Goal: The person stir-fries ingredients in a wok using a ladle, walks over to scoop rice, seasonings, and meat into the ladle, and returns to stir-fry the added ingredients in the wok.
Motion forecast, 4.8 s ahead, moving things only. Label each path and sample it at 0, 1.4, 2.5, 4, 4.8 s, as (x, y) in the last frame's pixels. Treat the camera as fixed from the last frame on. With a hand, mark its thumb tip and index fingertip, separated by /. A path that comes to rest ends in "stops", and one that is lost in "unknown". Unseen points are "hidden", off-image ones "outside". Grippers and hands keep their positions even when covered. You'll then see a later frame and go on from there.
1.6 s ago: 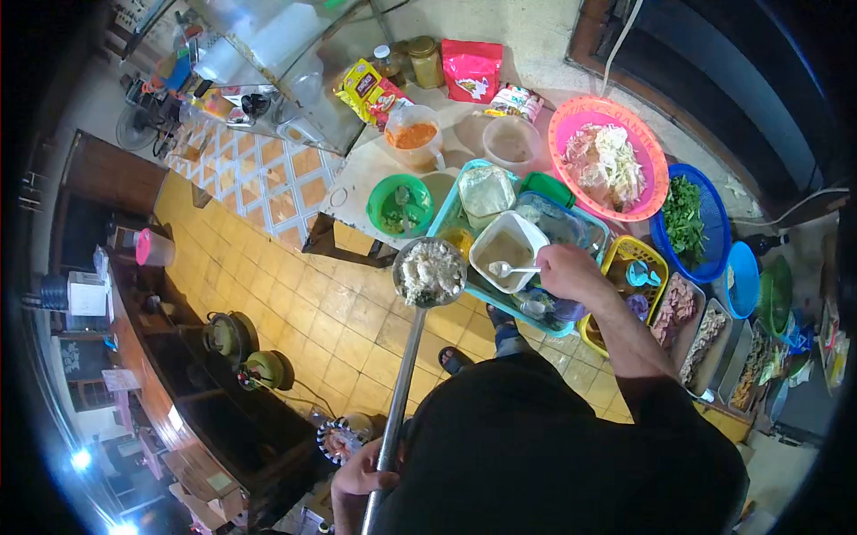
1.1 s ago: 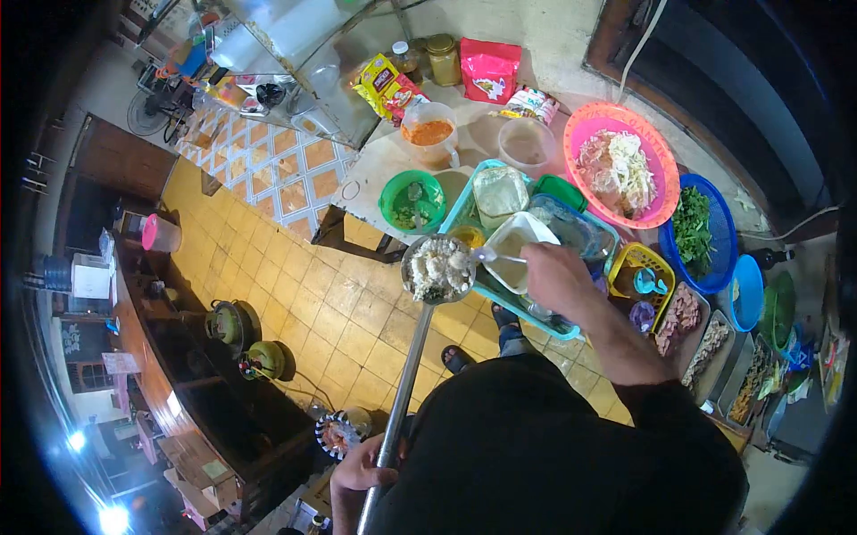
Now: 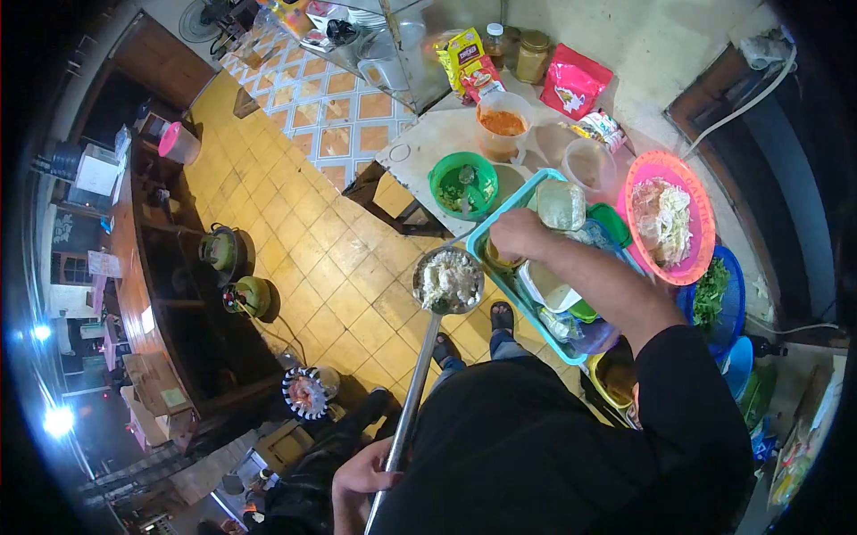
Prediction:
long steel ladle: (424, 357) (423, 340) (458, 322) (611, 371) (611, 387)
sauce bottle with light blue cap: (659, 334) (659, 334) (659, 334) (767, 342) (696, 345)
left hand: (401, 474)/(409, 452) (383, 459)/(396, 437) (383, 468)/(391, 436) (527, 466)/(529, 448) (530, 461)/(535, 444)
right hand: (512, 245)/(507, 239) (543, 273)/(539, 268) (672, 386)/(687, 375) (764, 357)/(781, 340) (713, 348)/(715, 335)

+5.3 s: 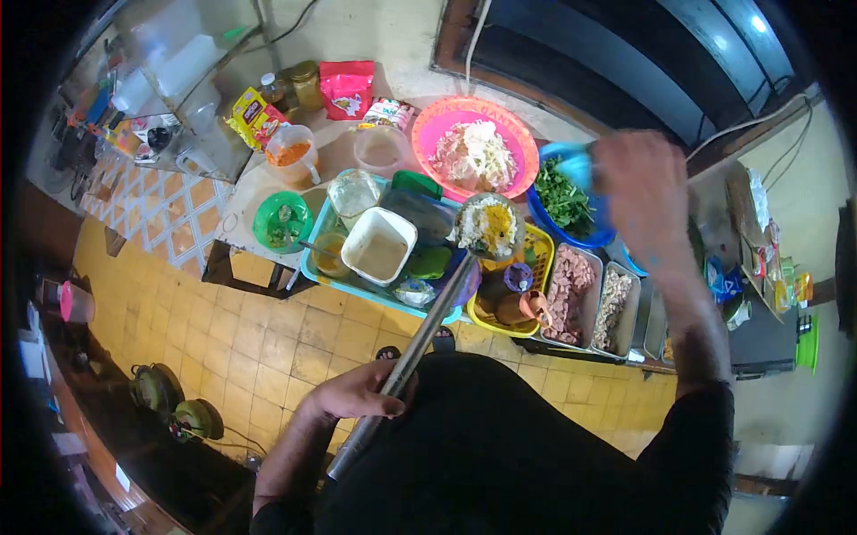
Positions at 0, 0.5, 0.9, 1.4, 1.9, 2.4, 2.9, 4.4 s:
long steel ladle: (442, 308) (456, 316) (460, 317) (454, 302) (443, 291) (488, 270) (596, 305) (623, 337)
sauce bottle with light blue cap: (584, 169) (527, 228) (538, 230) (554, 231) (520, 257) stops
left hand: (404, 411)/(405, 399) (415, 415)/(414, 405) (420, 415)/(422, 403) (411, 416)/(414, 402) (402, 411)/(404, 395) (430, 394)/(435, 368) (591, 404)/(580, 391) (635, 419)/(626, 416)
right hand: (597, 177)/(592, 158) (553, 226)/(547, 210) (562, 222)/(556, 210) (545, 249)/(558, 213) (551, 265)/(552, 256) (598, 356)/(600, 355) (595, 321)/(604, 299) (603, 313)/(600, 297)

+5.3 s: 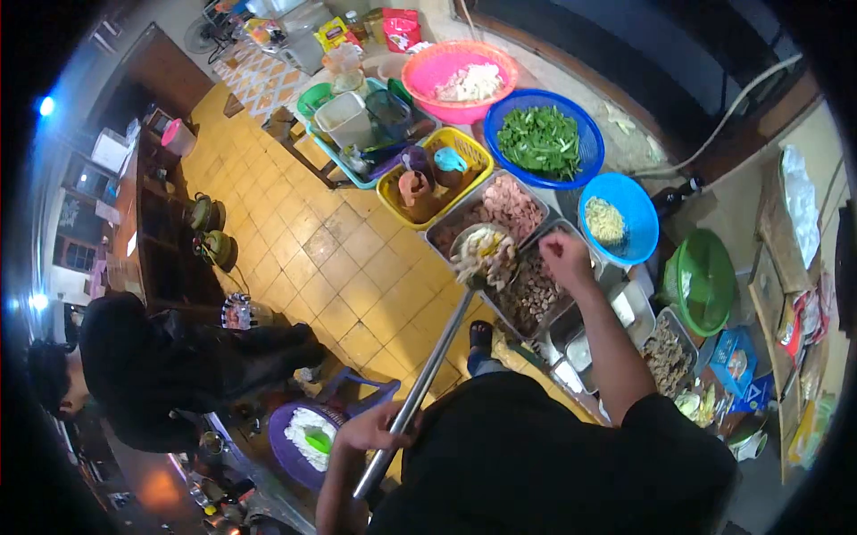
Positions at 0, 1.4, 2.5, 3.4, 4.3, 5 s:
long steel ladle: (449, 328) outside outside outside outside (233, 447)
handful of chopped meat: (497, 265) (278, 513) hidden hidden hidden hidden
left hand: (410, 443)/(416, 427) outside outside outside outside (288, 443)/(294, 428)
right hand: (540, 243)/(539, 241) (501, 180)/(498, 188) outside outside outside (273, 456)/(265, 446)

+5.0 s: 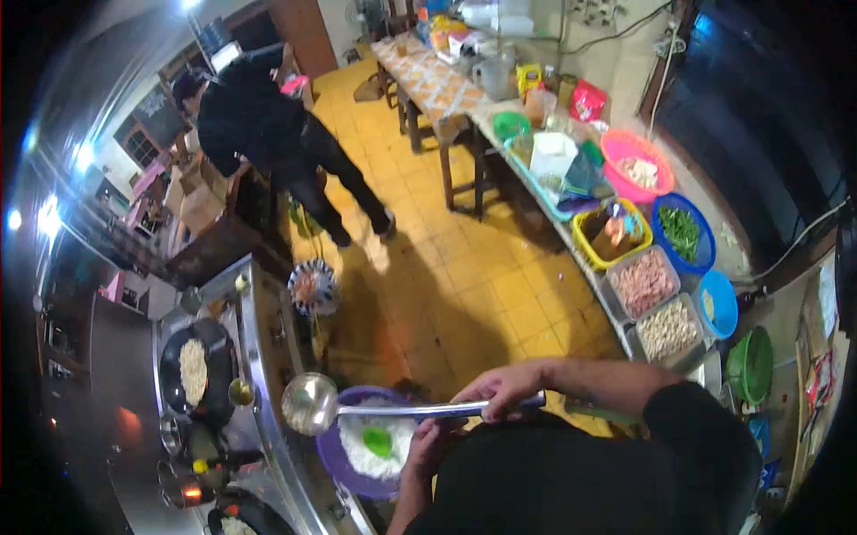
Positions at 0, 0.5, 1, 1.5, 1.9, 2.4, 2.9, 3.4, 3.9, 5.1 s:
long steel ladle: (395, 411) (432, 208) (434, 114) (466, 86) (481, 89) (497, 92) (500, 91) (492, 91) (406, 127) outside
left hand: (439, 424)/(444, 410) (444, 242)/(445, 240) (432, 137)/(434, 140) (462, 96)/(464, 101) (474, 97)/(476, 102) (487, 99)/(491, 104) (490, 99)/(495, 102) (483, 99)/(488, 103) (434, 141)/(432, 145) outside
right hand: (486, 426)/(444, 418) (517, 213)/(511, 216) (560, 100)/(559, 104) (547, 98)/(546, 98) (553, 94)/(552, 94) (549, 92)/(547, 92) (558, 93)/(556, 95) (556, 84)/(555, 81) (487, 94)/(484, 95) outside

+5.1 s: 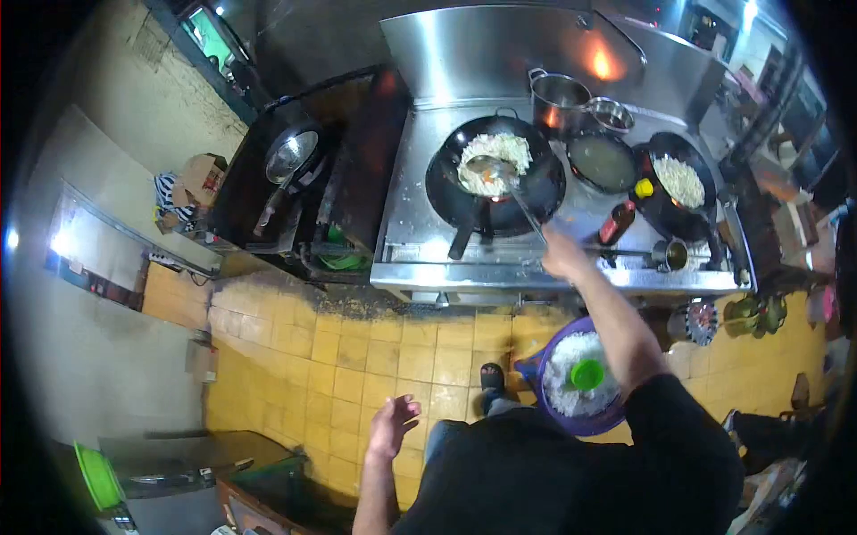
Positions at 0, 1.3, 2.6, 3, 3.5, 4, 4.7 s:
long steel ladle: (522, 207) (500, 191) (523, 164) (510, 172) (506, 181) (507, 187) (527, 149)
black wok with long handle: (497, 169) (491, 161) (493, 160) (496, 159) (480, 161) (478, 166) (485, 151)
left hand: (387, 395)/(411, 397) (473, 229)/(477, 232) (477, 225)/(481, 226) (474, 226)/(477, 227) (459, 235)/(460, 239) (461, 219)/(459, 222) (435, 241)/(440, 240)
right hand: (548, 254)/(549, 227) (537, 247)/(533, 229) (550, 204)/(545, 203) (535, 223)/(535, 218) (568, 228)/(556, 199) (563, 235)/(548, 205) (576, 157)/(574, 154)

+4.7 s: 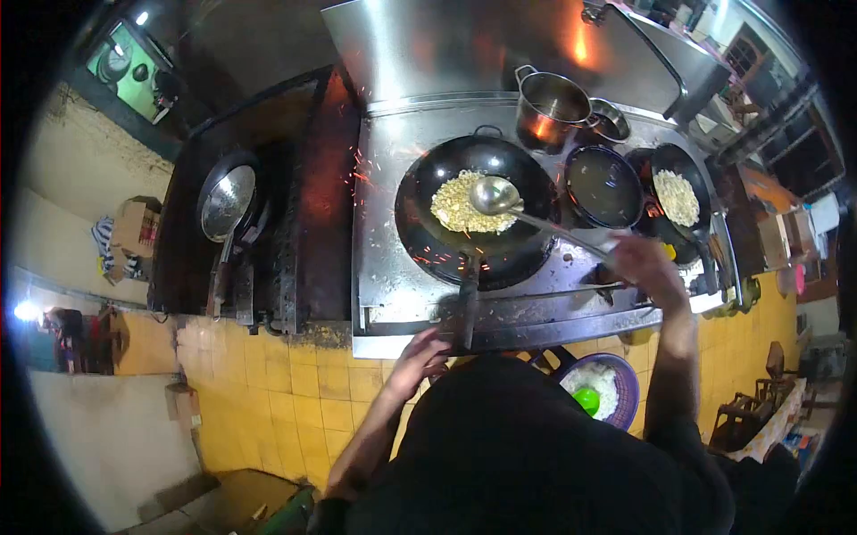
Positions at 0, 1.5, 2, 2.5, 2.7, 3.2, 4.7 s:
long steel ladle: (552, 229) (515, 152) (496, 136) (509, 163) (531, 159) (491, 150) (519, 181)
left hand: (434, 339)/(435, 327) (295, 278)/(271, 268) stops
right hand: (618, 253)/(611, 240) (533, 96)/(531, 111) (503, 69)/(507, 77) (518, 102)/(519, 114) (537, 100)/(536, 112) (498, 86)/(500, 101) (538, 132)/(539, 140)

